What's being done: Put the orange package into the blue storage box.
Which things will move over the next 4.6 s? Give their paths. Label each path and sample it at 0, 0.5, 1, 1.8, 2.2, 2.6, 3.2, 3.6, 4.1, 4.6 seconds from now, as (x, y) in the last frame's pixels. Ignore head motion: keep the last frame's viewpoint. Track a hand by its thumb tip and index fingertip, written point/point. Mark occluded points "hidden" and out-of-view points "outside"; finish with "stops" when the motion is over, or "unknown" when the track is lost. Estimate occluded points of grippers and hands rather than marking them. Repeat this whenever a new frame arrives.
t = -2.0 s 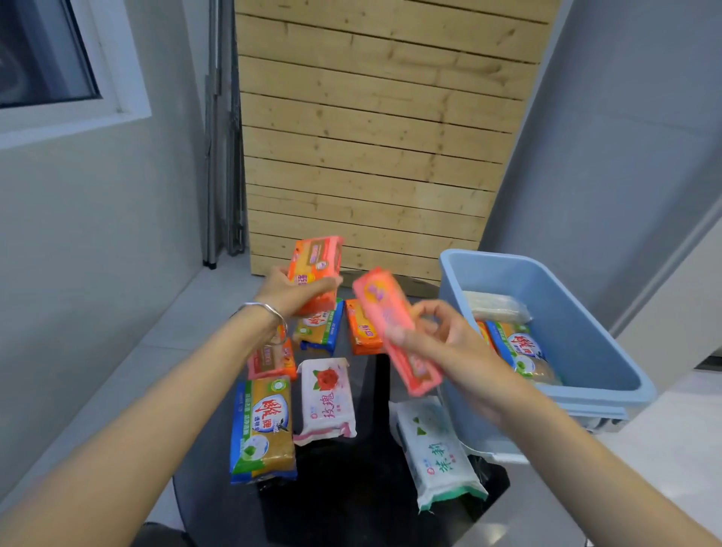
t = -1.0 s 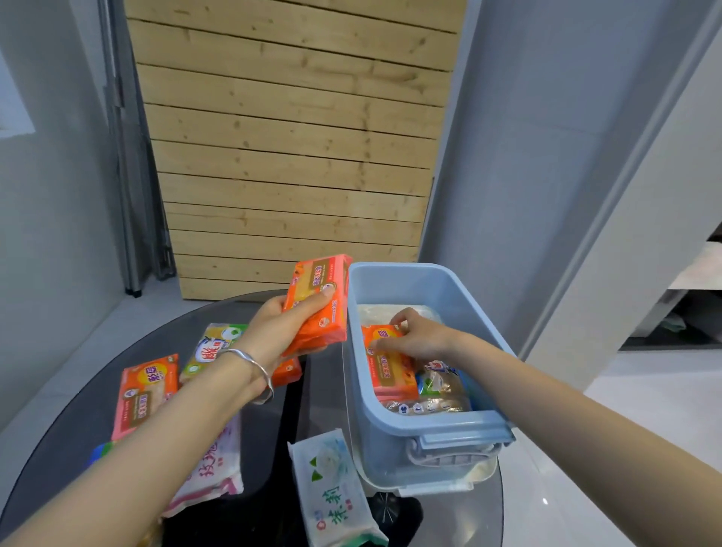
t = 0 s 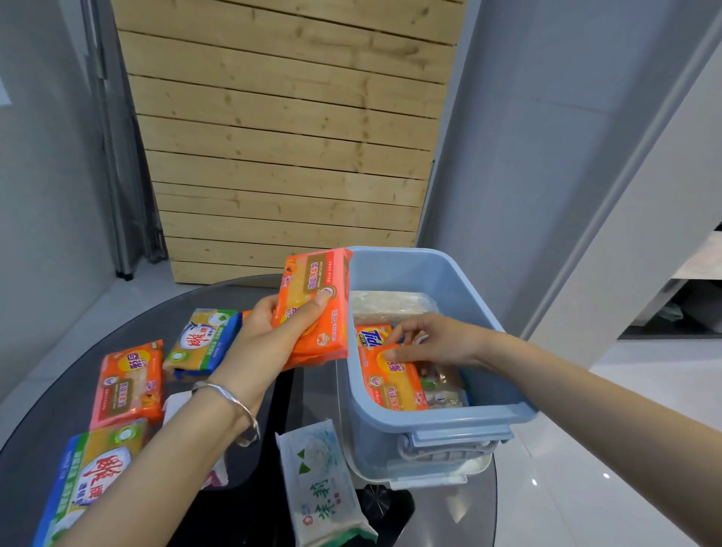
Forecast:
orange soap package: (314, 307) (430, 305) (451, 372) (445, 374) stops
yellow and blue soap package: (203, 342) (203, 342) (203, 342) (203, 342) (203, 342) (202, 336) (196, 331) (177, 468) (219, 367) (417, 278)
yellow and blue soap package: (90, 479) (90, 479) (90, 479) (90, 479) (90, 479) (90, 479) (105, 492) (105, 495) (121, 380) (308, 317)
left hand: (324, 296)/(312, 290) (420, 293)/(400, 283) (392, 318)/(385, 338) (166, 305)/(189, 292) (147, 372)/(125, 372) (147, 367)/(110, 343) (121, 502)/(124, 440) (111, 466)/(120, 451) (108, 368)/(106, 329) (300, 305)/(283, 279)
right hand: (384, 355)/(383, 355) (426, 266)/(408, 263) (431, 338)/(429, 342) (249, 315)/(248, 305) (196, 335)/(224, 344) (165, 344)/(238, 327) (180, 324)/(211, 322) (163, 459)/(187, 454) (220, 348)/(219, 343) (405, 264)/(417, 249)

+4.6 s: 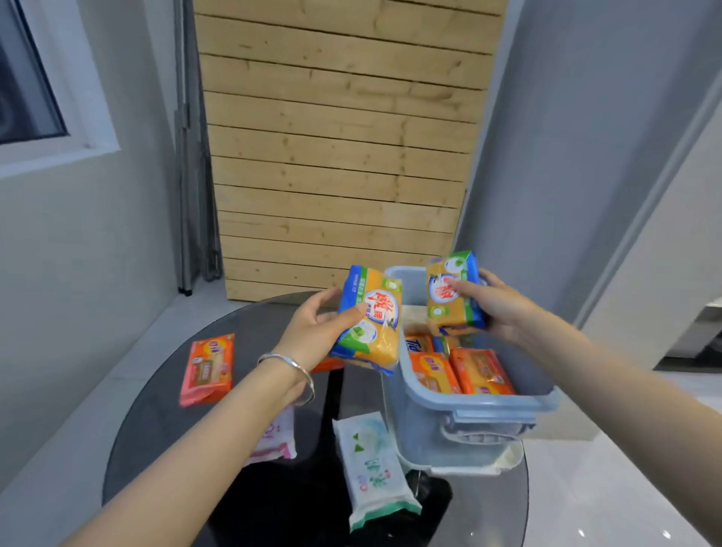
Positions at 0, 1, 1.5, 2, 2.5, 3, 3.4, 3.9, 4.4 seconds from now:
orange soap package with pink edge: (209, 369) (209, 369) (209, 369) (209, 369) (209, 369) (209, 369) (209, 369) (217, 364) (242, 312)
small orange soap package: (328, 364) (328, 364) (328, 364) (328, 364) (328, 364) (328, 364) (328, 364) (324, 338) (324, 286)
yellow and blue soap package: (455, 292) (425, 331) (423, 320) (421, 319) (418, 314) stops
yellow and blue soap package: (369, 318) (443, 284) (463, 313) (464, 316) (458, 313) stops
pink rose soap package: (274, 435) (274, 435) (274, 435) (274, 435) (274, 435) (274, 419) (273, 445) stops
green and white soap package: (375, 468) (375, 468) (375, 468) (375, 468) (375, 468) (358, 467) (323, 452) stops
left hand: (364, 307)/(348, 289) (443, 278)/(418, 260) (425, 303)/(423, 298) (426, 301)/(428, 304) (323, 380)/(305, 339) (294, 442)/(264, 381) (252, 374)/(239, 358) (238, 365)/(196, 353) (264, 315)/(228, 288)
right hand: (445, 280)/(455, 268) (436, 332)/(427, 242) (456, 340)/(438, 279) (454, 311)/(441, 310) (357, 376)/(344, 338) (333, 450)/(356, 405) (318, 392)/(321, 377) (302, 344)/(346, 337) (305, 291)/(344, 278)

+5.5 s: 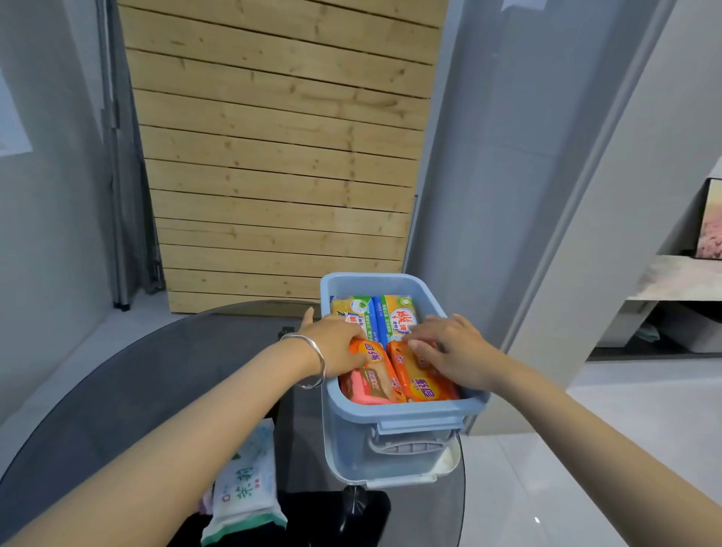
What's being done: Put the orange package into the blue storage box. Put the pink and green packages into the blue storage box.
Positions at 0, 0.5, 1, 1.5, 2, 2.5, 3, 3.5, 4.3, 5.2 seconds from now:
pink rose soap package: (208, 496) (208, 496) (198, 460) (192, 454) (237, 324) (310, 284) (210, 396) stops
green and white soap package: (245, 483) (245, 483) (244, 481) (241, 472) (292, 336) (377, 317) (218, 348) stops
blue storage box: (398, 372) (398, 372) (398, 372) (398, 372) (398, 372) (398, 372) (398, 372) (402, 363) (384, 348) (193, 410)
left hand: (371, 352)/(364, 344) (309, 331)/(310, 307) (201, 443)/(182, 435) (190, 448)/(173, 423) (240, 304)/(233, 294) (310, 267)/(299, 252) (394, 302)/(396, 303) (367, 309)/(352, 274) (325, 293)/(348, 308) (140, 340)/(122, 323)
right hand: (406, 339)/(397, 342) (392, 333)/(373, 327) (243, 458)/(272, 421) (247, 479)/(247, 457) (319, 335)/(327, 292) (385, 307)/(381, 311) (409, 283)/(398, 288) (426, 303)/(420, 296) (433, 316)/(407, 303) (296, 356)/(276, 369)

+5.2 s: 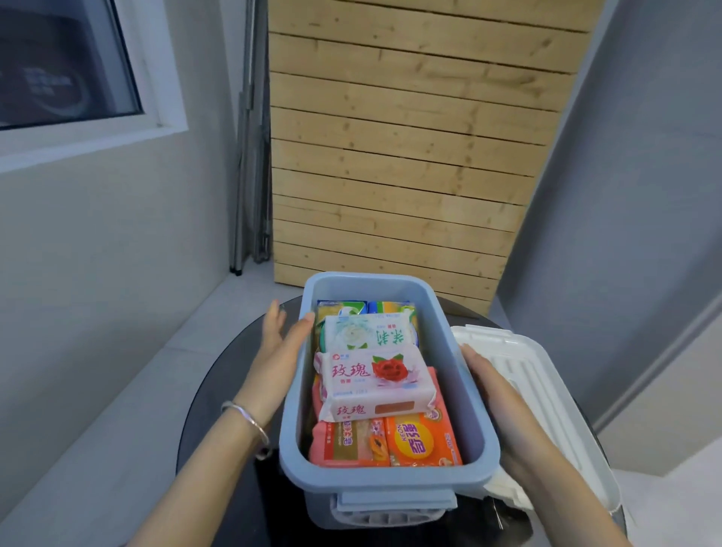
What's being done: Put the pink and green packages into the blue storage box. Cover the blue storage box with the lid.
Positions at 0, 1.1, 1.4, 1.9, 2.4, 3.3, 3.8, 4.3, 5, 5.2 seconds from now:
blue storage box: (384, 397) (410, 526) (410, 526) (410, 526) (410, 526) (440, 482) (446, 455) (441, 446) (426, 436) (423, 438)
white lid with gray handle: (536, 412) (612, 385) (650, 247) (405, 355) (383, 373) (434, 365) (437, 364) (422, 364) (416, 360) (416, 360)
left hand: (313, 316)/(289, 295) (387, 347)/(348, 298) (439, 276)/(414, 261) (321, 291)/(326, 301) (316, 323)/(328, 332) (392, 365)/(373, 373) (340, 306)/(338, 309) (321, 370)/(326, 362) (330, 323)/(333, 323) (328, 322)/(335, 325)
right hand: (458, 355)/(431, 364) (689, 349)/(658, 382) outside (518, 362)/(551, 431) (470, 375)/(499, 422) (549, 339)/(528, 354) (526, 417)/(532, 406) (549, 365)/(509, 361) (532, 370)/(509, 381) (533, 368)/(523, 378)

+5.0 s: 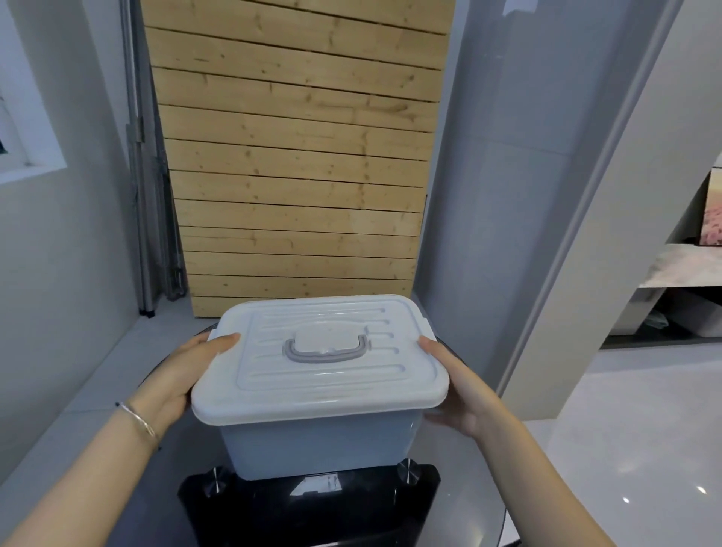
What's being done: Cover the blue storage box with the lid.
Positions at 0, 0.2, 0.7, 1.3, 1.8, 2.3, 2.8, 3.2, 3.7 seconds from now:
white lid with gray handle: (322, 355) (321, 355) (320, 352) (305, 352) (324, 350) (339, 356) (342, 357) (340, 357) (318, 354)
left hand: (240, 338)/(245, 339) (238, 338)/(247, 340) (266, 308)/(245, 251) (403, 324)/(417, 308) (231, 322)/(210, 305) (222, 348)/(234, 370) (222, 352)/(223, 329) (221, 347)/(211, 317) (322, 371)/(308, 345)
right hand: (414, 343)/(402, 357) (414, 341)/(411, 352) (411, 334)/(413, 345) (422, 334)/(414, 344) (316, 297)/(323, 281) (229, 318)/(226, 304) (227, 317)/(223, 307) (227, 310)/(227, 291) (358, 401)/(374, 357)

